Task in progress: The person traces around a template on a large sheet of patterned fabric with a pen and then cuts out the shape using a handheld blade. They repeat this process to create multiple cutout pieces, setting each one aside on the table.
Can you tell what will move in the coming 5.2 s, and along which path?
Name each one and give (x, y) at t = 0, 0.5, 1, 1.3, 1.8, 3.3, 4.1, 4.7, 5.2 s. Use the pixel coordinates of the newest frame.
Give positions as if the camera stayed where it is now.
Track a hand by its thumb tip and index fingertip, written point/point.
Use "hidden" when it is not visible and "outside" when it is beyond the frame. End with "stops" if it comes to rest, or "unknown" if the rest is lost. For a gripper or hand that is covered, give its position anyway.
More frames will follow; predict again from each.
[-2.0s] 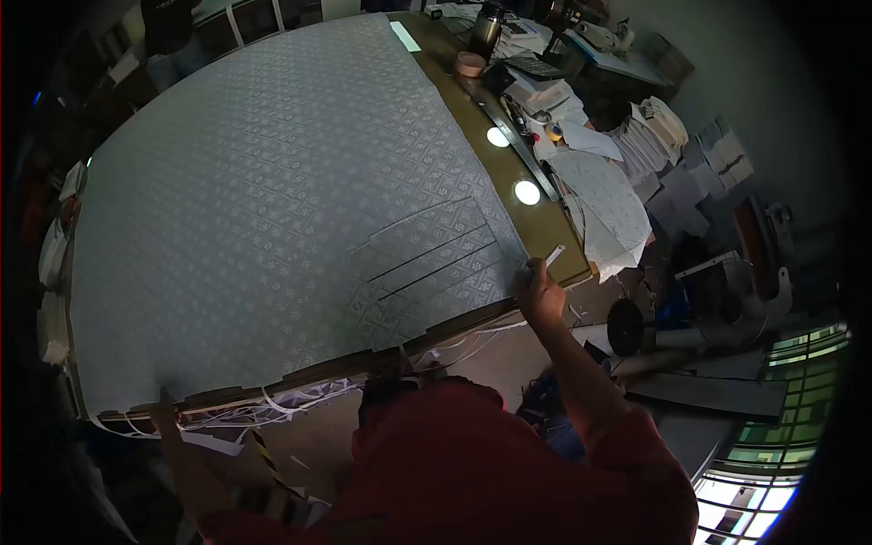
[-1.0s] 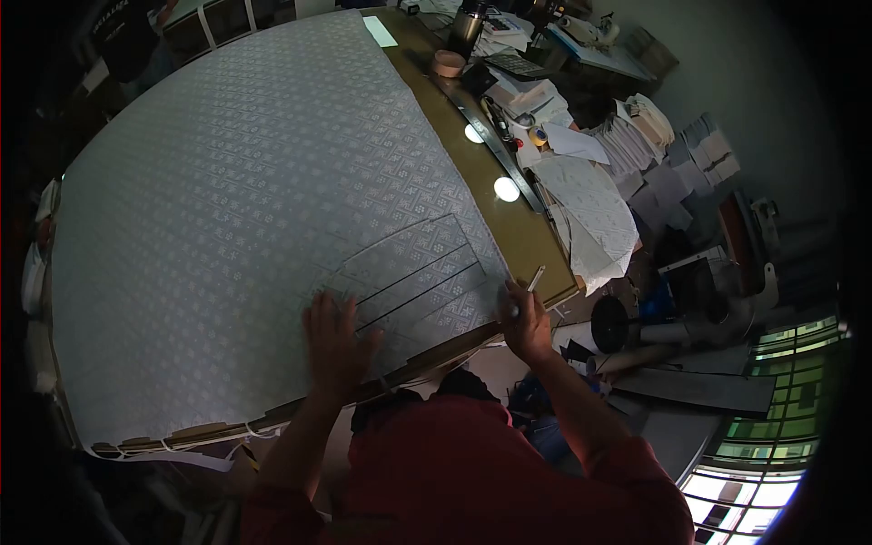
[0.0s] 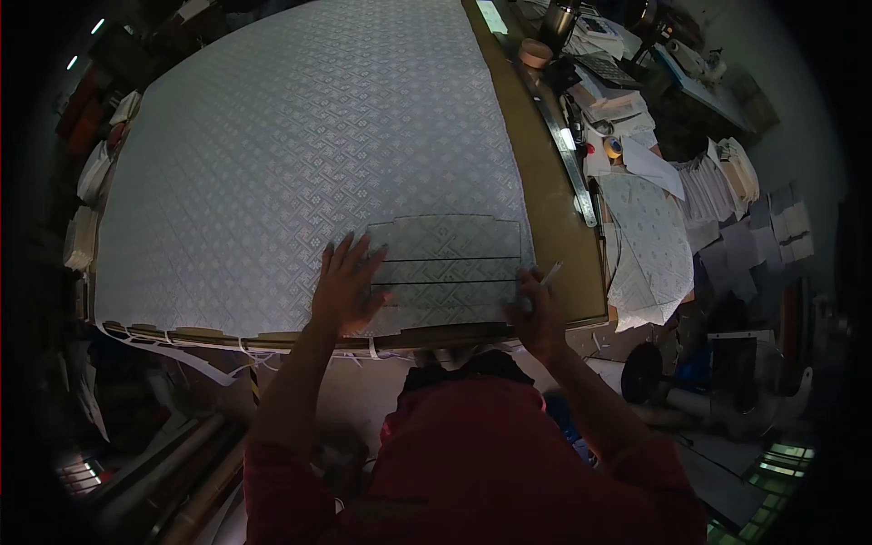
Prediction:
left hand: (388, 296)/(384, 251) (392, 303)/(382, 253) (393, 314)/(384, 265) stops

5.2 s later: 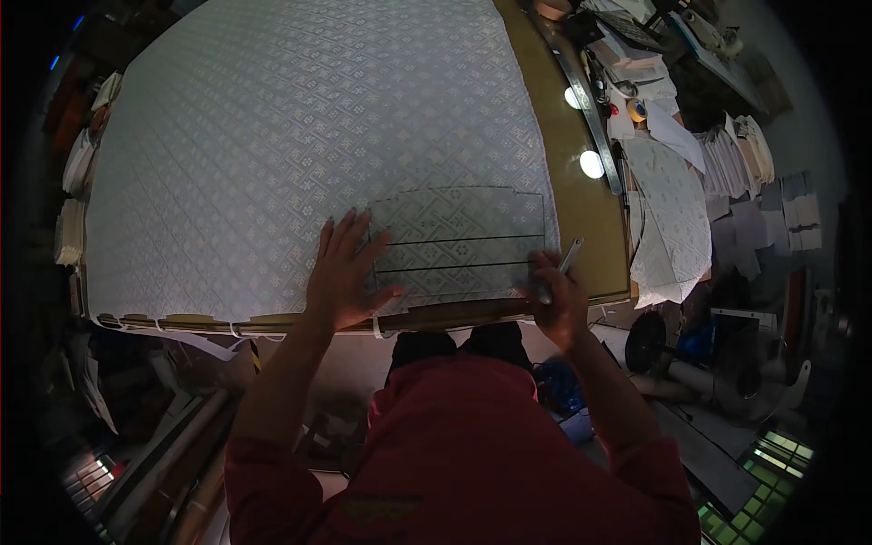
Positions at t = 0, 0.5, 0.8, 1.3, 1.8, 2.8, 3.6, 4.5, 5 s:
metal handheld blade: (563, 266) (564, 266) (564, 267) (565, 266) (564, 266) (562, 265) (562, 264) (579, 280) (576, 293)
left hand: (399, 291)/(387, 233) (397, 291)/(386, 234) (399, 290)/(385, 234) (399, 289)/(383, 235) (396, 290)/(385, 235) (399, 294)/(386, 234) (400, 294)/(417, 226) (464, 269)/(506, 261) (427, 279)/(503, 245)
right hand: (522, 289)/(539, 273) (521, 289)/(540, 274) (520, 290)/(539, 274) (522, 290)/(540, 272) (524, 291)/(539, 271) (524, 290)/(537, 262) (523, 291)/(537, 262) (549, 314)/(557, 296) (578, 299)/(575, 294)

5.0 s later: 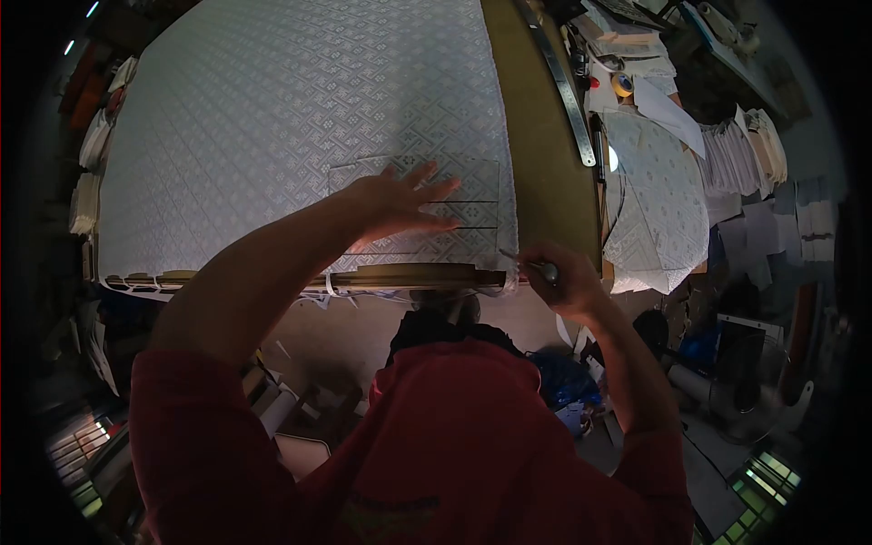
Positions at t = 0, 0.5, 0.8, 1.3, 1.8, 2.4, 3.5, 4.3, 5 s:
metal handheld blade: (525, 262) (518, 251) (518, 253) (519, 252) (350, 265) (472, 289) (510, 273) (515, 184) (502, 150)
left hand: (376, 240)/(452, 210) (374, 239)/(454, 216) (377, 236)/(455, 215) (390, 230)/(455, 220) (408, 225)/(455, 230) (361, 240)/(452, 224) (398, 230)/(451, 226) (422, 230)/(451, 225) (398, 217)/(455, 226)
right hand: (527, 269)/(523, 263) (518, 260)/(514, 251) (517, 261)/(513, 256) (517, 259)/(513, 254) (350, 274)/(341, 262) (455, 296)/(461, 286) (504, 272)/(513, 272) (510, 182)/(519, 185) (500, 161)/(501, 155)

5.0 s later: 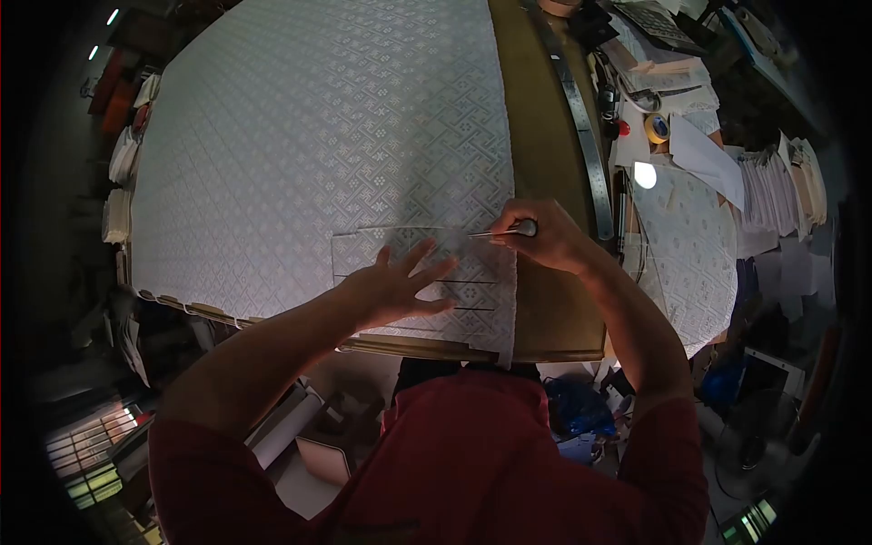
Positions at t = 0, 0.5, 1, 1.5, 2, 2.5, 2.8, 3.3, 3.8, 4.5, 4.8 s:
metal handheld blade: (503, 232) (496, 251) (480, 262) (492, 246) (410, 217) (370, 219) (351, 206) (341, 205) (353, 218) (340, 226) (333, 221)
left hand: (394, 296)/(450, 306) (408, 308)/(448, 307) (426, 323)/(452, 296) (439, 321)/(459, 273) (422, 312)/(455, 302) (444, 315)/(461, 268) (443, 321)/(463, 273) (450, 311)/(465, 262) (446, 311)/(458, 258) stops
right hand: (499, 245)/(501, 237) (487, 260)/(493, 250) (472, 261)/(480, 255) (492, 246)/(500, 242) (409, 223)/(404, 214) (367, 227)/(367, 217) (357, 214)/(352, 211) (349, 210)/(340, 210) (351, 223)/(351, 216) (335, 234)/(337, 224) (331, 231)/(330, 221)

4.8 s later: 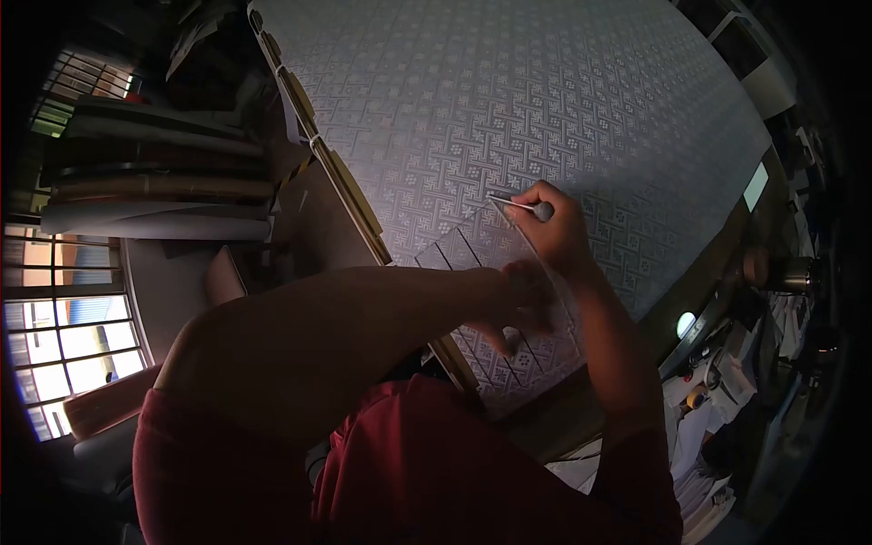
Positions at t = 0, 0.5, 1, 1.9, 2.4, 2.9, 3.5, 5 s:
clear plastic template with black lines: (496, 293) (496, 293) (496, 293) (498, 272) (418, 154) (405, 142) (408, 139) (413, 153)
metal handheld blade: (522, 206) (485, 192) (451, 205) (571, 420) (498, 322) (470, 298) (639, 284) (437, 227)
small patterned fabric piece: hidden hidden hidden hidden (487, 296) (489, 303) (614, 175) (592, 67)
left hand: (501, 355)/(550, 334) (500, 339)/(534, 335) (503, 353)/(546, 336) (488, 269)/(516, 314) (407, 177)/(420, 172) (395, 168)/(409, 158) (399, 173)/(414, 153) (362, 128)/(385, 97)
right hand: (511, 209)/(520, 202) (491, 207)/(485, 197) (441, 215)/(432, 202) (564, 407)/(576, 394) (462, 328)/(480, 314) (437, 319)/(440, 295) (593, 268)/(607, 248) (397, 220)/(415, 213)

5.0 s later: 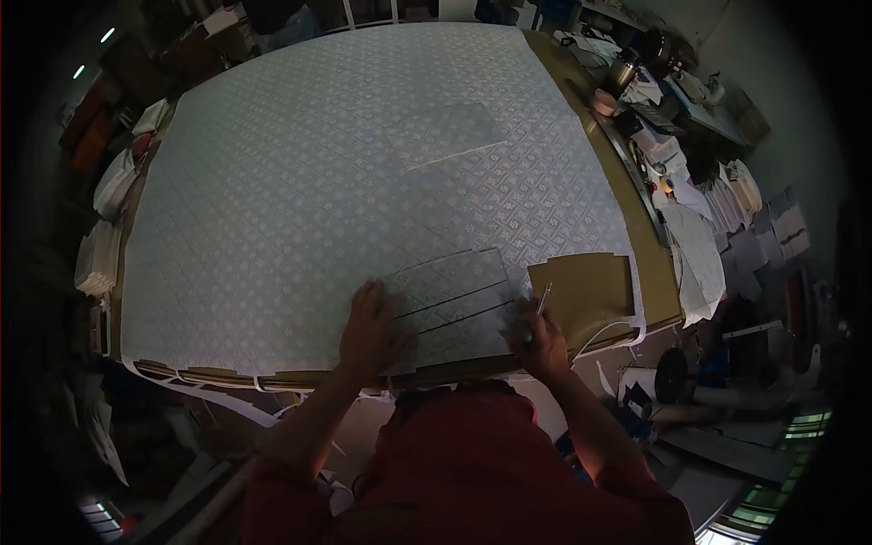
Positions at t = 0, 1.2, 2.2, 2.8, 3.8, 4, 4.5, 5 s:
left hand: (412, 334)/(398, 299) (410, 344)/(398, 296) (411, 357)/(402, 305) stops

